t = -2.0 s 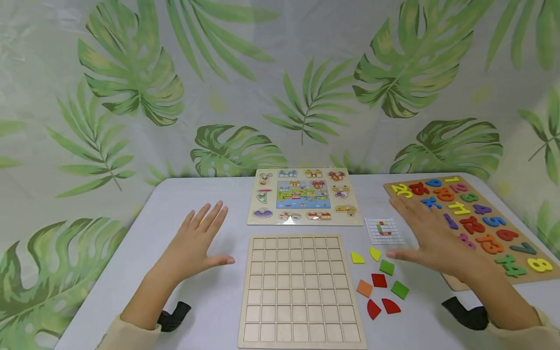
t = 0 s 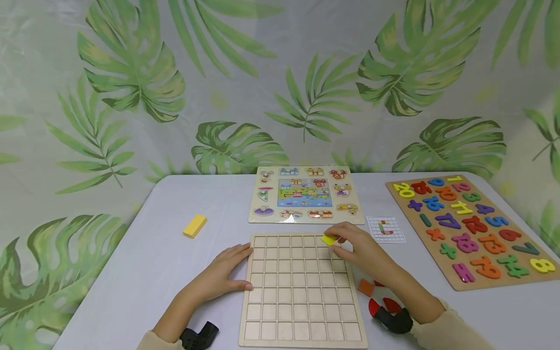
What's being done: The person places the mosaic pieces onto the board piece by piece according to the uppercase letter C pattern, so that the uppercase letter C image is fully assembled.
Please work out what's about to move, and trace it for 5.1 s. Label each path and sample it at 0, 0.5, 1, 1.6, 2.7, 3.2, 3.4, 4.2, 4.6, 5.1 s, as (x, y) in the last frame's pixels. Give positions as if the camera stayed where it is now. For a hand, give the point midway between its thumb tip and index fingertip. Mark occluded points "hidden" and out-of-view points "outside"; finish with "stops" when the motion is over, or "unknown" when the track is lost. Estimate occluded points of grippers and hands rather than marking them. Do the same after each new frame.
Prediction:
yellow quarter-circle tile: (329, 239) (287, 243) (286, 251) stops
red square tile: (378, 284) (378, 284) (378, 284) (378, 284) (378, 284) (380, 279) (377, 274) (304, 236) (299, 250) (297, 252)
right hand: (330, 241) (289, 243) (288, 250) (288, 253) (376, 270) (380, 280) (376, 275) (306, 237) (300, 249) (301, 252)

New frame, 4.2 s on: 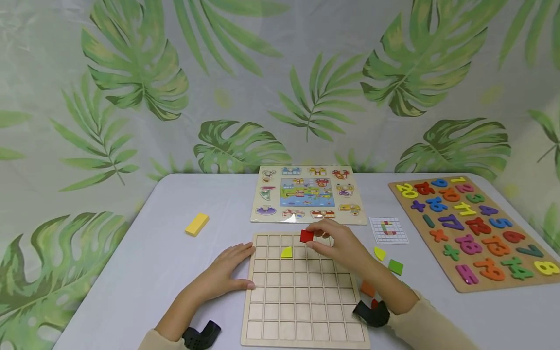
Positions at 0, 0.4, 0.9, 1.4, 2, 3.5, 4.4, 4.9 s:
red square tile: (307, 236) (301, 250) stops
yellow quarter-circle tile: (380, 253) (380, 253) (380, 253) (379, 253) (379, 253) (342, 243) (313, 249) (312, 251)
right hand: (309, 237) (302, 249) (304, 251) (331, 241) (377, 249) (341, 239) (314, 245) (314, 249)

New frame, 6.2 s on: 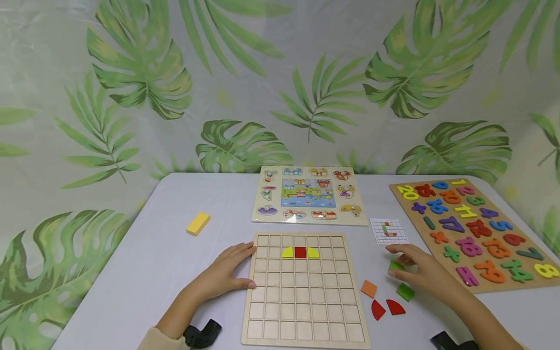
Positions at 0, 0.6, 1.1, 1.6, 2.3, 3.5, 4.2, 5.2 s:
green square tile: (396, 267) (390, 265) (336, 248) (293, 260) (289, 264) stops
right hand: (387, 258) (387, 263) (336, 248) (296, 259) (294, 263) (321, 260) (392, 280) (396, 288)

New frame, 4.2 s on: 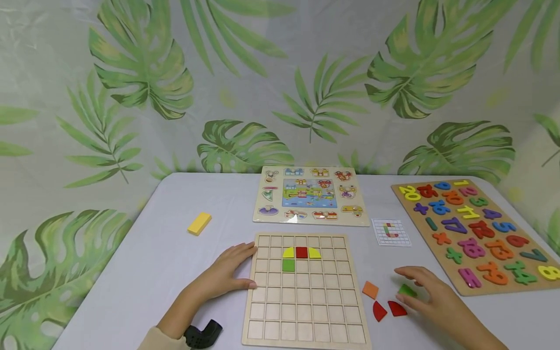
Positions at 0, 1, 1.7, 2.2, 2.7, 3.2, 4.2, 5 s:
green square tile: (407, 292) (401, 288) (311, 289) (291, 279) stops
red quarter-circle tile: (379, 311) (379, 311) (379, 311) (379, 311) (379, 311) (379, 310) (378, 309) (319, 296)
right hand: (394, 281) (398, 289) (313, 290) (293, 279) (293, 278) (309, 276) (376, 312) (321, 296)

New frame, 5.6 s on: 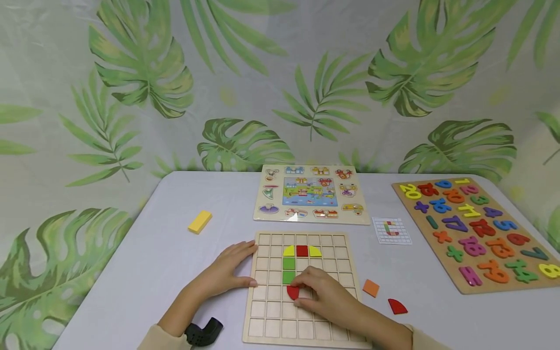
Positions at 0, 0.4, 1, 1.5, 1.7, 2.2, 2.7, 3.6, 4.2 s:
orange square tile: (371, 288) (371, 288) (371, 288) (371, 288) (371, 288) (369, 280) (332, 282) (305, 292) (304, 293)
right hand: (295, 292) (295, 292) (307, 280) (360, 274) (367, 279) (368, 278) (333, 283) (307, 292) (334, 287)

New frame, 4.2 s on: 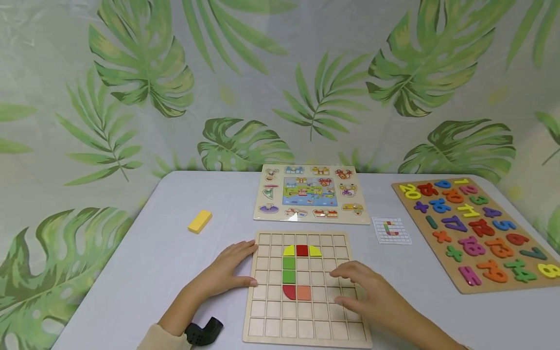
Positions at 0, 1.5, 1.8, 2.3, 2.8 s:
red quarter-circle tile: hidden (390, 315) (388, 315) (387, 317) (357, 296)
right hand: (334, 287) (387, 316) (387, 315) (384, 318) (357, 297)

